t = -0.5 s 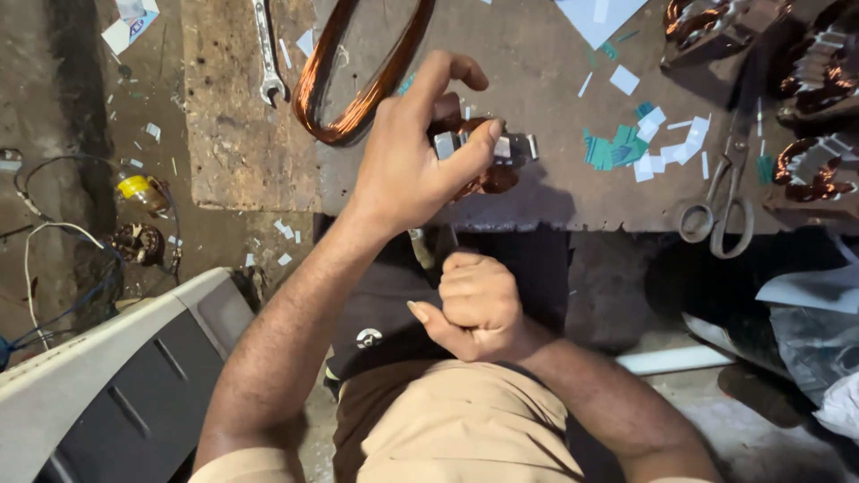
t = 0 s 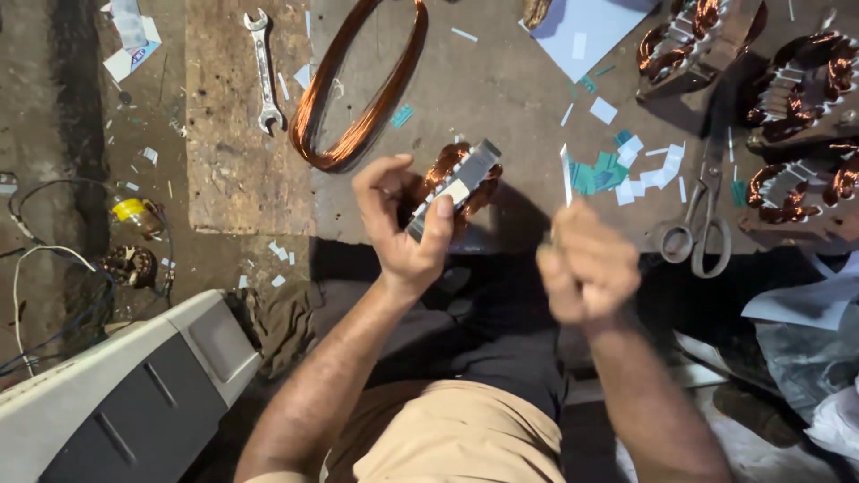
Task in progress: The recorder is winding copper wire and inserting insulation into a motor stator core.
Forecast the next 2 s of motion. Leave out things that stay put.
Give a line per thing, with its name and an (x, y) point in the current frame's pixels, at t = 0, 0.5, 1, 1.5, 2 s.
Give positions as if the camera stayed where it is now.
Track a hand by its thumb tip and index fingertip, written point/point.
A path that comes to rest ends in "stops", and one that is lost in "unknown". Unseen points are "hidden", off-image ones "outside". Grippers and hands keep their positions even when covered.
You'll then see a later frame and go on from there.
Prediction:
red-handled screwdriver: (570, 212) (562, 75) stops
oval copper wire coil: (360, 78) (360, 78) (364, 62) (292, 113) (386, 278)
left hand: (445, 197)/(402, 160) (342, 11)/(339, 8) outside (240, 75)/(234, 41) (328, 278)/(337, 249)
right hand: (548, 244)/(562, 269) (535, 173)/(545, 174) (540, 169)/(551, 170) (552, 172)/(556, 174) (457, 265)/(440, 217)

